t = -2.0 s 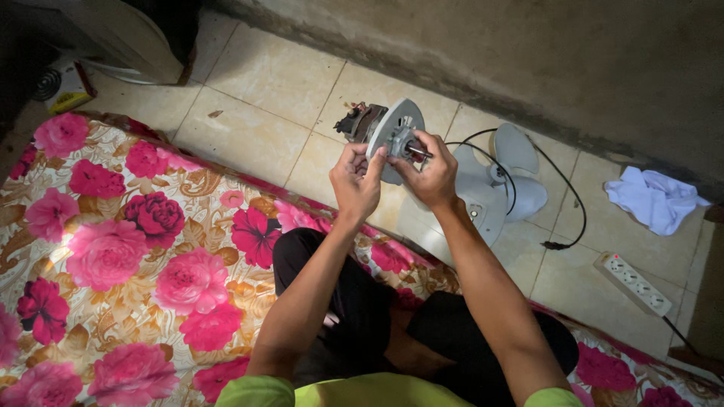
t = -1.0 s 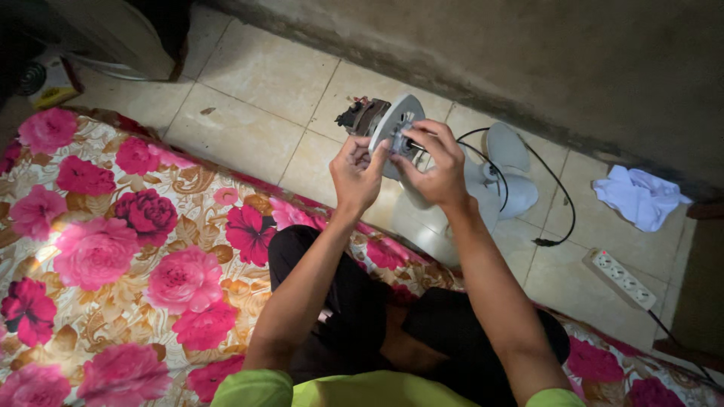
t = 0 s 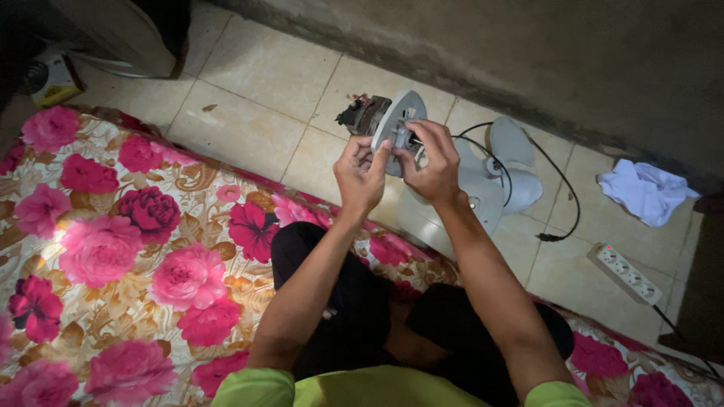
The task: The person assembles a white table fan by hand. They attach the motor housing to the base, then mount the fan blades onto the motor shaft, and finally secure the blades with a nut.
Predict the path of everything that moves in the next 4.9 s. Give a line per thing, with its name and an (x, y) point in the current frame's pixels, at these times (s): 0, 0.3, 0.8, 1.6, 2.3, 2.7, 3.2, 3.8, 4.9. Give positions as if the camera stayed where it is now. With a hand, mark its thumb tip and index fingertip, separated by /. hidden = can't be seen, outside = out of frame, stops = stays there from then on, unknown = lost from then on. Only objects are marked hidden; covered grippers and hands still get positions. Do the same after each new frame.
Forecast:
table fan body with exposed motor: (416, 176) (414, 178) (414, 178) (413, 177) (408, 172) (389, 140) (379, 126) (377, 120) (381, 130)
gray plastic locking ring nut: (402, 136) (403, 135) (400, 137) (398, 117) stops
left hand: (385, 144)/(381, 145) (385, 143)/(378, 145) (381, 145)/(378, 146) (384, 147)/(378, 146) (387, 136)/(382, 133) (383, 114)/(378, 107) (378, 118)/(373, 109) (370, 110)/(363, 98) (380, 183)/(385, 166)
right hand: (398, 148)/(411, 123) (394, 150)/(416, 121) (392, 154)/(415, 123) (408, 183)/(432, 142) (383, 164)/(386, 148) (363, 136)/(366, 132) (357, 131)/(352, 131) (379, 131)/(384, 112) (434, 188)/(445, 163)

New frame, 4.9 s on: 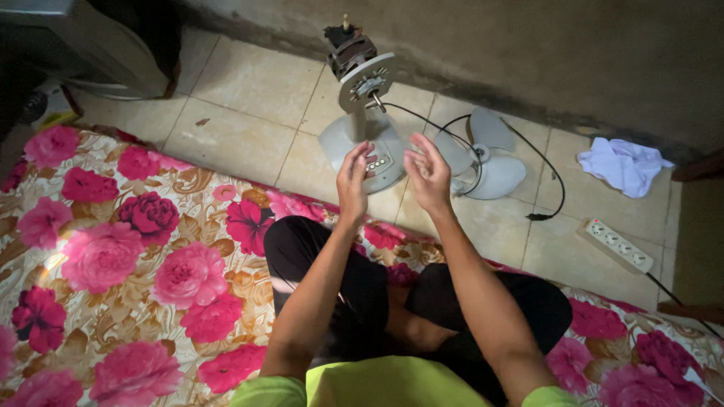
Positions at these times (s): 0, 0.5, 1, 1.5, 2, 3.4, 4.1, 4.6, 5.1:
three-blade fan propeller: (478, 154) (478, 154) (478, 154) (478, 154) (478, 154) (478, 154) (478, 154) (487, 153) (486, 167)
left hand: (361, 160)/(364, 146) (378, 181)/(378, 172) (379, 179)/(379, 170) (376, 180)/(377, 171) (376, 179)/(377, 171) (421, 172)/(423, 165) (469, 168)/(469, 162) (473, 169)/(473, 165) (456, 177)/(456, 172)
right hand: (411, 158)/(419, 135) (375, 110)/(379, 104) (377, 115)/(380, 110) (383, 114)/(381, 113) (382, 114)/(383, 112) (478, 153)/(489, 135) (509, 158)/(525, 144) (505, 156)/(511, 135) (497, 174)/(512, 147)

